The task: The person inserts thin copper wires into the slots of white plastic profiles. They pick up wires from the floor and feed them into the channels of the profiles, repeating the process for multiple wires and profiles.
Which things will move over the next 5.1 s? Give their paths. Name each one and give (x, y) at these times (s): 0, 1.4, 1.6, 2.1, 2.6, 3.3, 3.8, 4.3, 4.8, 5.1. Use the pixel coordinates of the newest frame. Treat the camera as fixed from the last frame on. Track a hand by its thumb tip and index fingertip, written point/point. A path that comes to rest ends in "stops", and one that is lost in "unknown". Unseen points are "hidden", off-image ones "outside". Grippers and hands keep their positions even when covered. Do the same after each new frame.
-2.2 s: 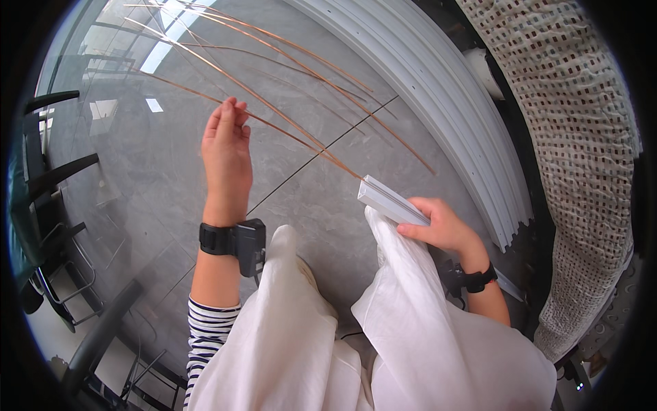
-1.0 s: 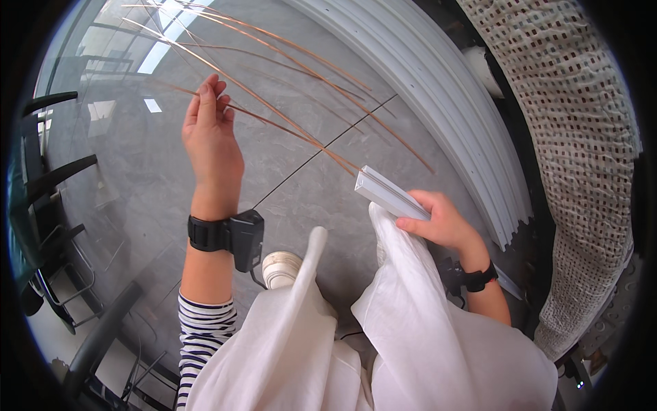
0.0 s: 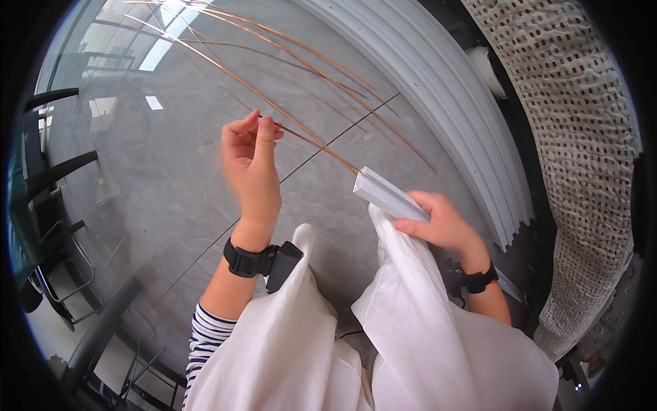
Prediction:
white plastic profile: (395, 198) (412, 195) (412, 195) (411, 194) (413, 194) (412, 195) stops
thin copper wire: (246, 84) (254, 86) (248, 81) (253, 86) (257, 87) (280, 84) (259, 99) (279, 106) stops
left hand: (271, 121)/(267, 117) (361, 166)/(362, 163) (361, 167)/(362, 163) (361, 168)/(364, 165) (361, 159)/(365, 145) (331, 121)/(334, 133) (255, 91)/(260, 96) (285, 104)/(289, 107) (352, 157)/(354, 159) (229, 81)/(236, 86)
right hand: (397, 226)/(394, 207) (406, 209)/(427, 197) (405, 209)/(426, 197) (405, 208)/(425, 196) (404, 207)/(424, 198) (407, 206)/(426, 198) (403, 207)/(421, 197) stops

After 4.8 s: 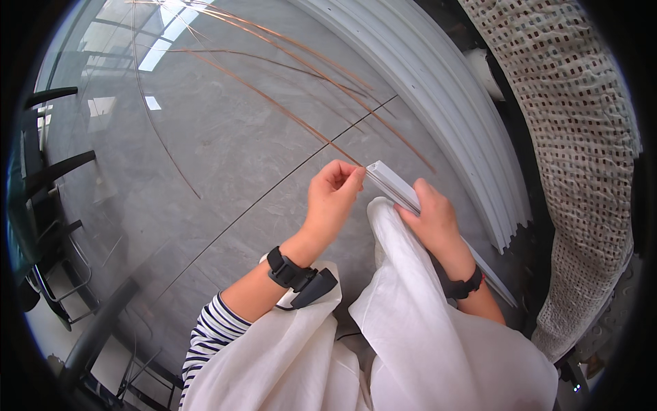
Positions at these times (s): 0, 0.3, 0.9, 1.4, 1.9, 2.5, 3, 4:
white plastic profile: (407, 194) (404, 197) (401, 197) hidden hidden (406, 195) (323, 170) (422, 32)
thin copper wire: (277, 105) (272, 105) (268, 114) (324, 138) hidden hidden hidden hidden
left hand: (350, 159)/(352, 161) (228, 80)/(235, 86) (253, 94)/(257, 106) (336, 132)/(336, 143) (358, 162)/(360, 169) (364, 185)/(366, 171) (190, 115)/(198, 119) (203, 128)/(212, 119)

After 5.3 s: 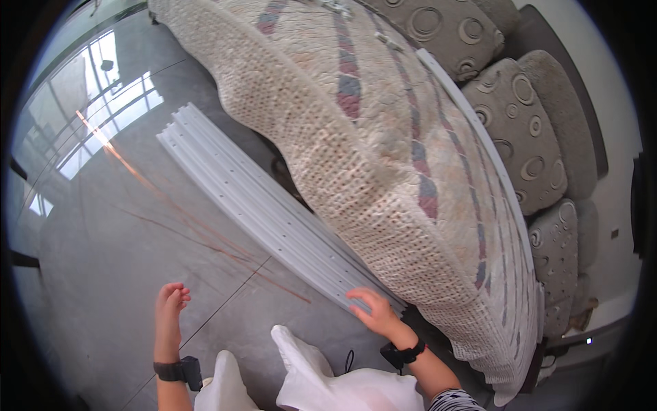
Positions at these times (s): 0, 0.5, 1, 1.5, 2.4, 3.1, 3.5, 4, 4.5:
white plastic profile: (498, 164) (500, 181) (484, 157) (481, 163) (257, 317) (269, 327) (274, 325) (277, 322) (279, 322)
thin copper wire: (164, 247) (164, 247) (164, 247) (164, 247) (164, 247) (164, 247) (156, 239) (153, 272) (181, 280)
left hand: (175, 291)/(179, 286) (180, 291)/(185, 286) (173, 300)/(178, 296) (178, 298)/(184, 294) (178, 289)/(188, 288) (240, 332)/(243, 323) (212, 288)/(213, 287) (231, 310)/(233, 311) (231, 308)/(233, 309)
right hand: (356, 304)/(356, 292) (511, 223)/(519, 216) (498, 210)/(511, 189) (495, 232)/(501, 216) (363, 358)/(369, 345) (276, 339)/(276, 324) (275, 339)/(275, 328) (280, 337)/(279, 327) (282, 338)/(280, 329)

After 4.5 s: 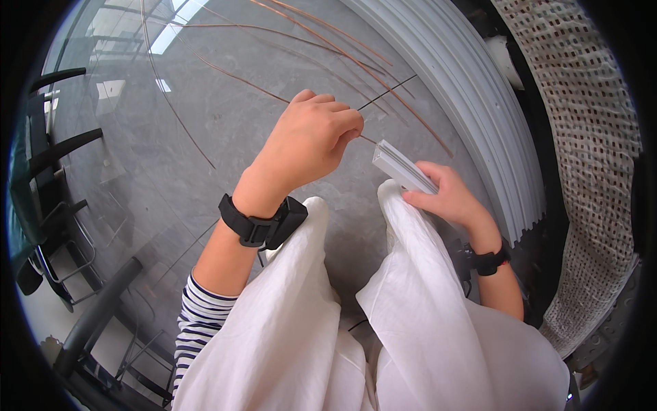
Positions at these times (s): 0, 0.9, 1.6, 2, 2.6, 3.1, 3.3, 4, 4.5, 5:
white plastic profile: (411, 173) (407, 174) (407, 176) (407, 175) (407, 175) (406, 177) (406, 176) (406, 175) (405, 174) (399, 180)
thin copper wire: (282, 100) (277, 100) (255, 88) (243, 88) (249, 88) (247, 87) (248, 88) (255, 92) (253, 92) (269, 88)
left hand: (346, 133)/(349, 135) (344, 135)/(346, 139) (347, 141)/(351, 143) (346, 140)/(349, 143) (348, 142)/(351, 144) (344, 142)/(348, 144) (345, 143)/(348, 144) (344, 139)/(346, 141) (347, 138)/(347, 140) (351, 145)/(350, 148)

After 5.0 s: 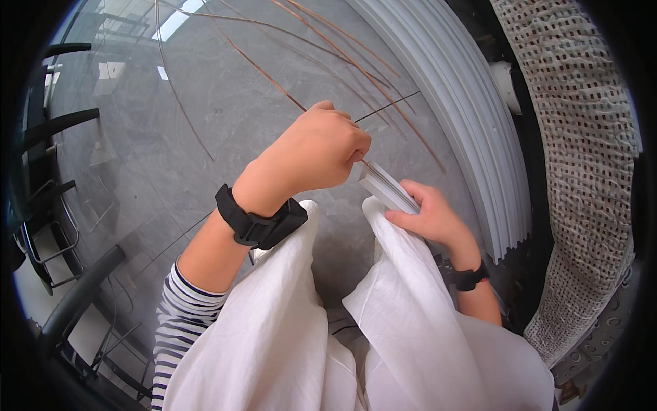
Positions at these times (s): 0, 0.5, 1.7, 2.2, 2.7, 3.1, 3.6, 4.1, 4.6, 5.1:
white plastic profile: (394, 192) (399, 186) (407, 197) (402, 199) (395, 199) (396, 195) (399, 197) (393, 194) (389, 192) (386, 189)
thin copper wire: (281, 88) (289, 83) (260, 79) (262, 79) (276, 96) (307, 106) (279, 86) (269, 96) (278, 88) (288, 95)
left hand: (352, 154)/(351, 156) (270, 53)/(270, 49) (269, 81)/(285, 81) (282, 86)/(296, 86) (352, 147)/(362, 149) (330, 121)/(339, 119) (309, 101)/(315, 105) (359, 148)/(359, 154) (307, 105)/(306, 110) (350, 146)/(343, 152)
right hand: (389, 215)/(391, 199) (394, 210)/(395, 195) (396, 216)/(398, 201) (391, 217)/(395, 202) (386, 218)/(392, 204) (385, 216)/(389, 200) (389, 216)/(392, 202) (382, 213)/(386, 198) (377, 214)/(382, 200) (373, 211)/(378, 196)

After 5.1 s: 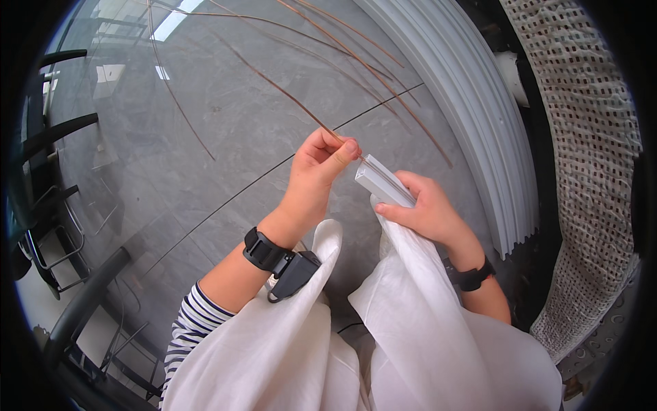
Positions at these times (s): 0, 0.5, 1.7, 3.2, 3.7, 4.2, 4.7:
thin copper wire: (284, 91) (272, 96) (274, 108) (303, 119) (317, 130) (317, 122) (320, 128)
left hand: (351, 143)/(344, 148) (296, 106)/(290, 115) (292, 118)/(287, 128) (309, 121)/(305, 129) (341, 145)/(333, 153) (300, 107)/(298, 114) (298, 107)/(294, 115)

